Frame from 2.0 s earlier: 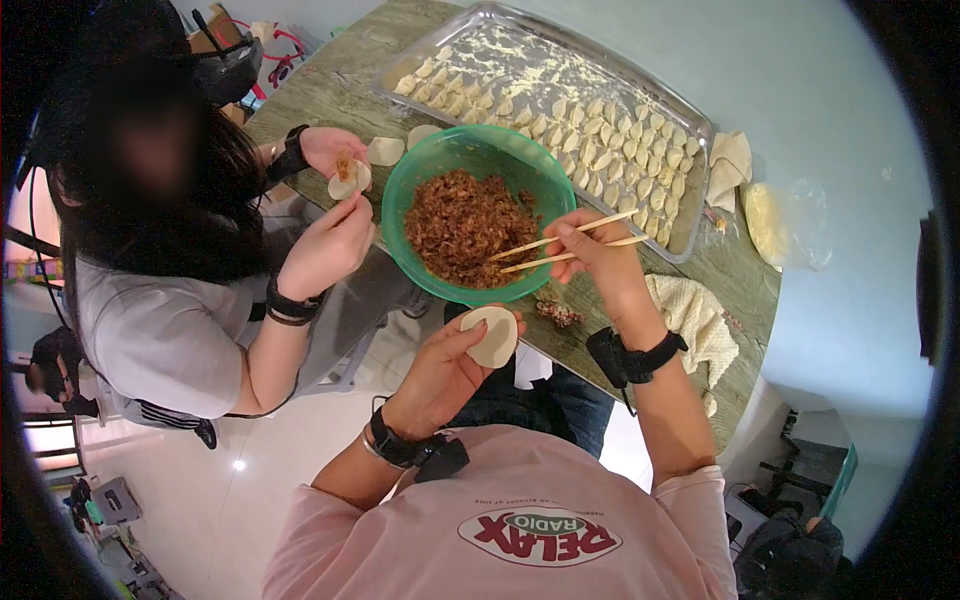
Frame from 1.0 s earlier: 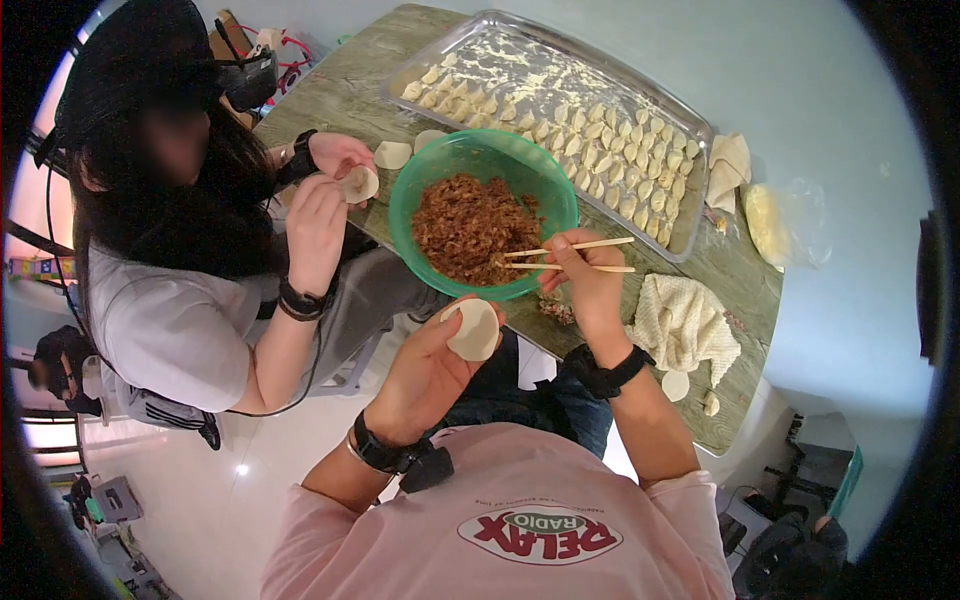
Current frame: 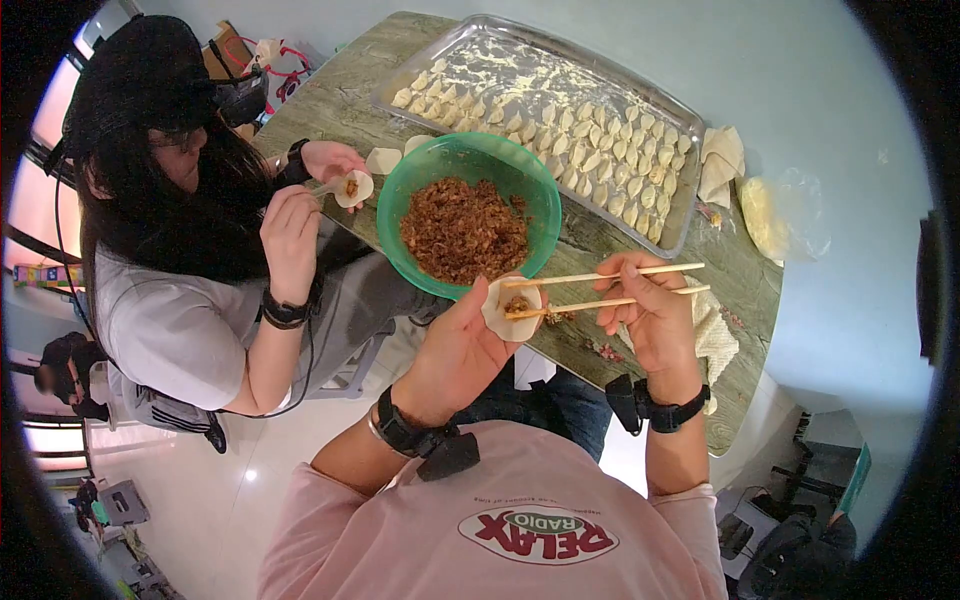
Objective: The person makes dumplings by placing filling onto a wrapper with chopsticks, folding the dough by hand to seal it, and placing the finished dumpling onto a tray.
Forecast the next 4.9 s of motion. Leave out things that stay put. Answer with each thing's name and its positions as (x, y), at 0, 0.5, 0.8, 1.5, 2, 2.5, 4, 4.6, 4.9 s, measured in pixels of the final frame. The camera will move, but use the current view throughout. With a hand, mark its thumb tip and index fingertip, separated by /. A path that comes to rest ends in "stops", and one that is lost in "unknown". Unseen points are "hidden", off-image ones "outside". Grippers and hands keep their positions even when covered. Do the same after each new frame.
pair of wooden chopsticks: (605, 291) (612, 291) (583, 248) (563, 247) (579, 269) (587, 282) (583, 248) (539, 266) (539, 266)
round dumpling wrapper: (513, 307) (525, 320) (476, 314) (451, 309) (476, 300) (500, 311) (488, 319) (535, 334) (574, 348)
left hand: (475, 275)/(522, 275) (491, 285)/(536, 287) (444, 289)/(487, 285) (418, 289)/(459, 282) (442, 274)/(488, 271) (462, 281)/(511, 280) (456, 293)/(500, 287) (506, 306)/(547, 303) (549, 319)/(587, 322)
right hand: (628, 260)/(608, 271) (634, 259)/(614, 274) (609, 221)/(585, 234) (565, 225)/(553, 234) (595, 236)/(575, 250) (608, 249)/(591, 262) (596, 225)/(574, 241) (581, 358)/(589, 340) (589, 377)/(590, 368)

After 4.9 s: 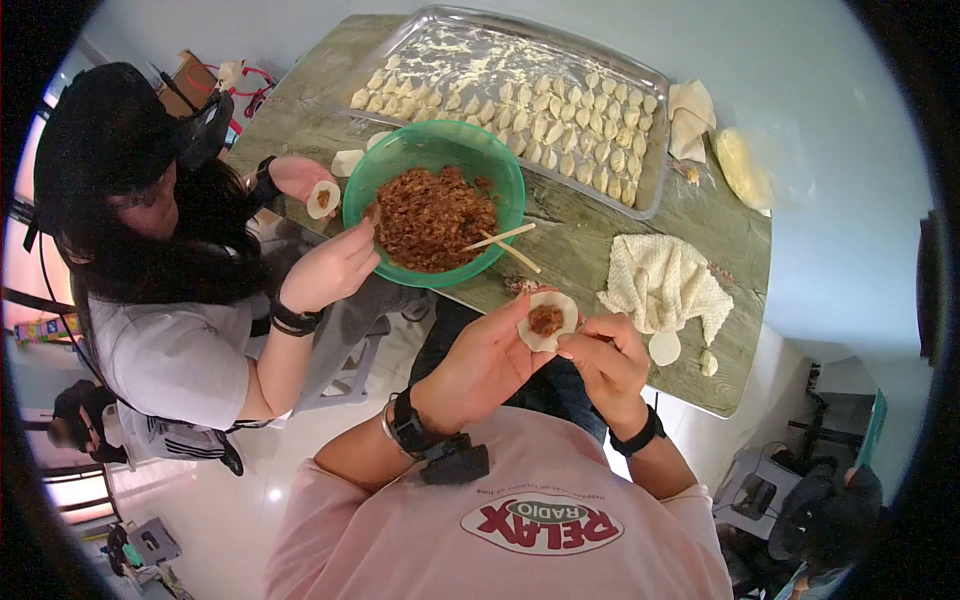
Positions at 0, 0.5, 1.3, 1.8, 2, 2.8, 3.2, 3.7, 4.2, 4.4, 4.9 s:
round dumpling wrapper: (547, 321) (569, 315) (584, 326) (577, 331) (576, 331) (572, 332) (579, 326) (588, 334) (585, 343) stops
left hand: (517, 294)/(558, 293) (548, 292)/(585, 294) (585, 338)/(585, 306) (580, 342)/(584, 315) (577, 339)/(581, 315) (579, 344)/(581, 315) (568, 342)/(567, 312) (564, 334)/(565, 321) (572, 338)/(567, 329) (569, 343)/(567, 332) (574, 342)/(575, 333)
right hand: (569, 349)/(567, 340) (584, 343)/(588, 335) (601, 341)/(605, 323) (601, 337)/(606, 335) (604, 329)/(606, 329) (600, 327)/(602, 330) (603, 327)/(598, 323) (608, 334)/(602, 329) (600, 343)/(603, 338) (600, 344)/(602, 338) (591, 348)/(597, 340)

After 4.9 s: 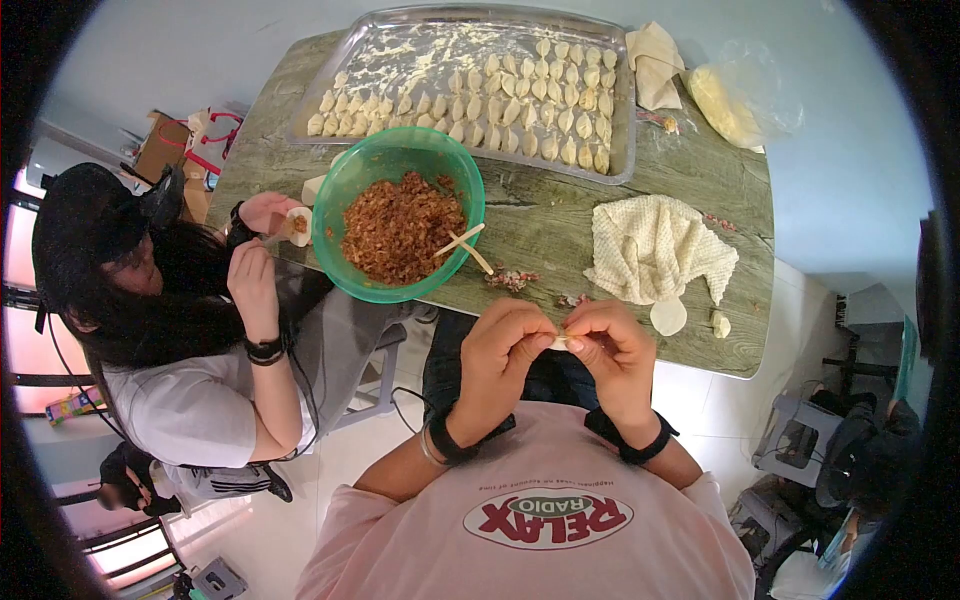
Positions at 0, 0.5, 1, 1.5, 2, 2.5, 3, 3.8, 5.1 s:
round dumpling wrapper: (559, 342) (554, 337) (551, 337) (545, 330) (551, 317) (555, 344) (541, 315) (554, 316) (548, 299)
left hand: (550, 337)/(549, 327) (548, 341)/(545, 313) (531, 313)/(568, 292) (521, 305)/(557, 305) (520, 289)/(566, 296) (537, 311)/(572, 320) (508, 291)/(568, 297) (538, 305)/(551, 284) (529, 298)/(534, 283)
right hand: (569, 340)/(574, 331) (569, 333)/(571, 328) (566, 327)/(555, 323) (565, 325)/(561, 313) (576, 291)/(535, 298) (559, 312)/(536, 319) (593, 297)/(557, 271) (579, 310)/(565, 298) (560, 293)/(559, 285)

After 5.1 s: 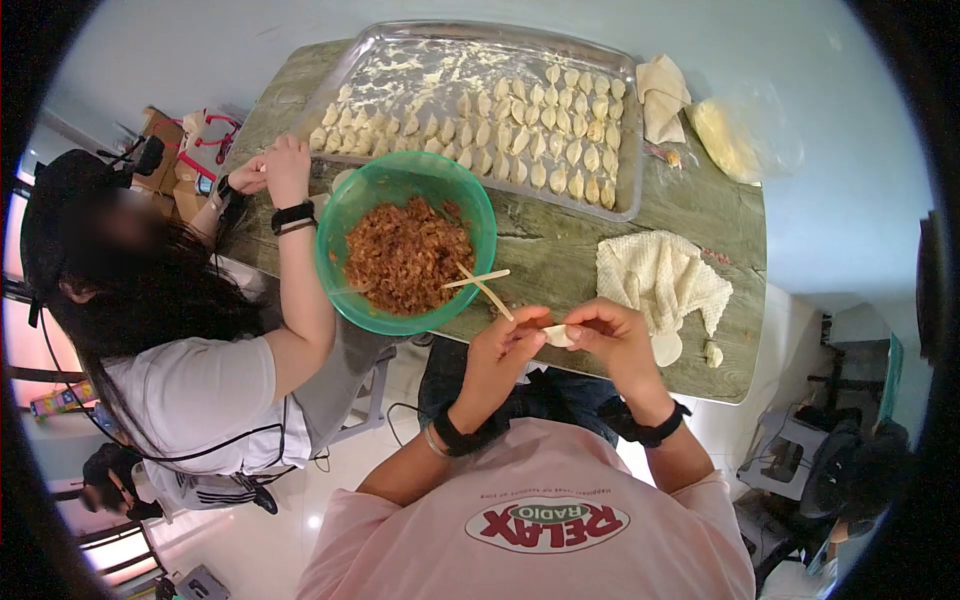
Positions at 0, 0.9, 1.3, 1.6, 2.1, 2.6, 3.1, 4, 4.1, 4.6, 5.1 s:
pair of wooden chopsticks: (478, 285) (478, 285) (478, 285) (478, 285) (478, 285) (478, 285) (478, 285) (478, 285) (478, 285) (478, 285) (470, 254)
round dumpling wrapper: (558, 336) outside (456, 82) (434, 86) (438, 104) (448, 111) hidden hidden hidden hidden hidden
round dumpling wrapper: (666, 348) (666, 348) (666, 348) (666, 348) (666, 348) (666, 348) (666, 348) (661, 349) (665, 350) (521, 346) (454, 356)
left hand: (539, 334)/(544, 319) (528, 325)/(532, 312) (530, 324)/(531, 305) (532, 326)/(530, 306) (532, 333)/(534, 312) (529, 329)/(533, 311) (523, 325)/(527, 310) (529, 324)/(532, 316) (540, 341)/(544, 330) (527, 342)/(544, 332) (448, 347)/(471, 337)
right hand: (570, 331)/(569, 323) outside (460, 74)/(460, 76) (435, 83)/(435, 82) (439, 90)/(434, 91) (449, 92)/(451, 91) (538, 128)/(540, 126) (664, 350)/(675, 337) (663, 354)/(674, 341) (552, 317)/(558, 279) (444, 266)/(447, 256)

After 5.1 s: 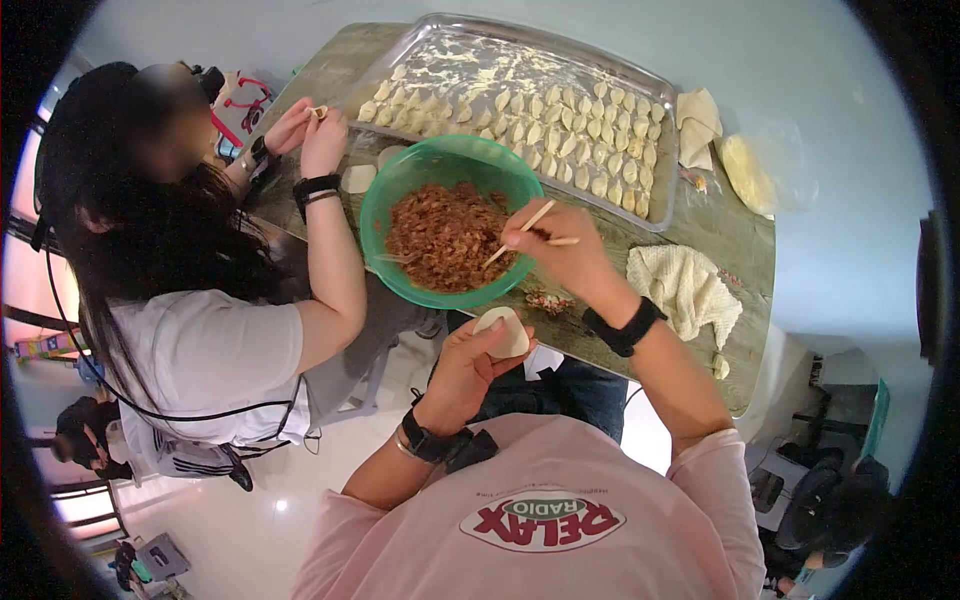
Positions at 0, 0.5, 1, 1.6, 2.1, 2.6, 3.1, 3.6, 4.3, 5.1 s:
pair of wooden chopsticks: (530, 237) (556, 220) (561, 228) (601, 243) (615, 283) (640, 294) (663, 299) (672, 302) (604, 231) (633, 259)
round dumpling wrapper: (501, 333) (478, 321) (479, 323) (475, 282) (506, 299) (535, 314) (564, 326) (570, 329) (538, 332) (537, 327)
left hand: (497, 323)/(517, 317) (464, 308)/(492, 305) (463, 310)/(489, 305) (442, 272)/(474, 253) (453, 281)/(509, 268) (488, 289)/(543, 284) (522, 294)/(574, 298) (535, 301)/(582, 303) (506, 307)/(550, 303) (504, 302)/(546, 297)
right hand: (508, 243)/(510, 235) (537, 207)/(539, 216) (565, 203)/(552, 220) (638, 215)/(610, 228) (636, 256)/(611, 264) (666, 265)/(650, 275) (698, 268)/(679, 284) (716, 265)/(696, 284) (641, 207)/(618, 215) (683, 226)/(657, 240)

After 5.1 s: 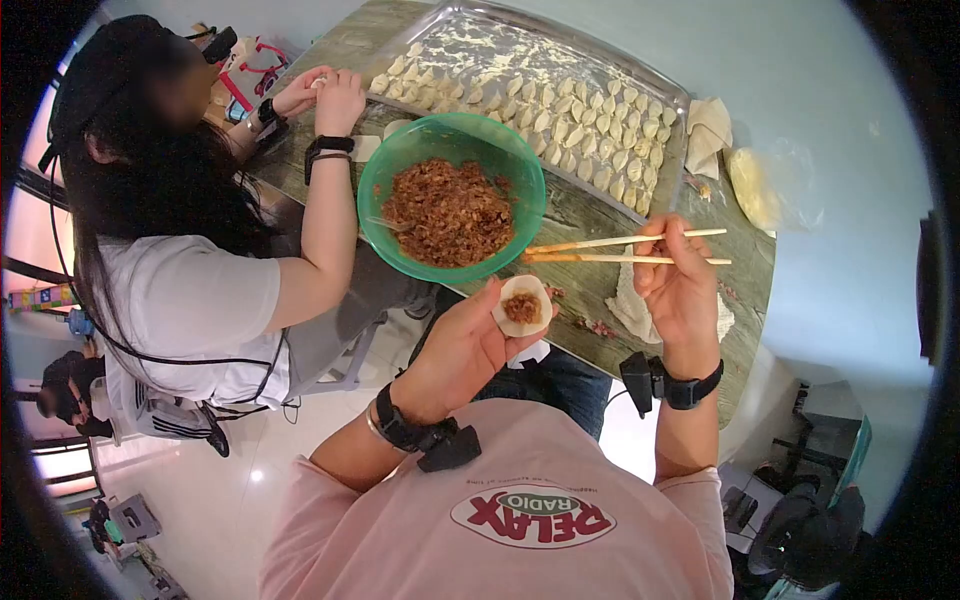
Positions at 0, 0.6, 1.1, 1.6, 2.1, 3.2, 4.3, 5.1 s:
pair of wooden chopsticks: (627, 249) (645, 303) (629, 300) (627, 290) (574, 227) (567, 217) (597, 275) (523, 245)
round dumpling wrapper: (522, 306) (532, 318) (541, 327) (525, 310) (482, 300) (481, 293) hidden (484, 293)
left hand: (490, 277)/(535, 278) (500, 280)/(551, 289) (509, 286)/(561, 299) (495, 282)/(542, 283) (448, 279)/(494, 272) (450, 273)/(493, 266) unknown
right hand: (680, 220)/(653, 231) (684, 263)/(662, 279) (664, 265)/(645, 280) (666, 258)/(643, 270) (595, 203)/(574, 212) (604, 194)/(586, 201) (630, 242)/(614, 257) (514, 245)/(512, 230)

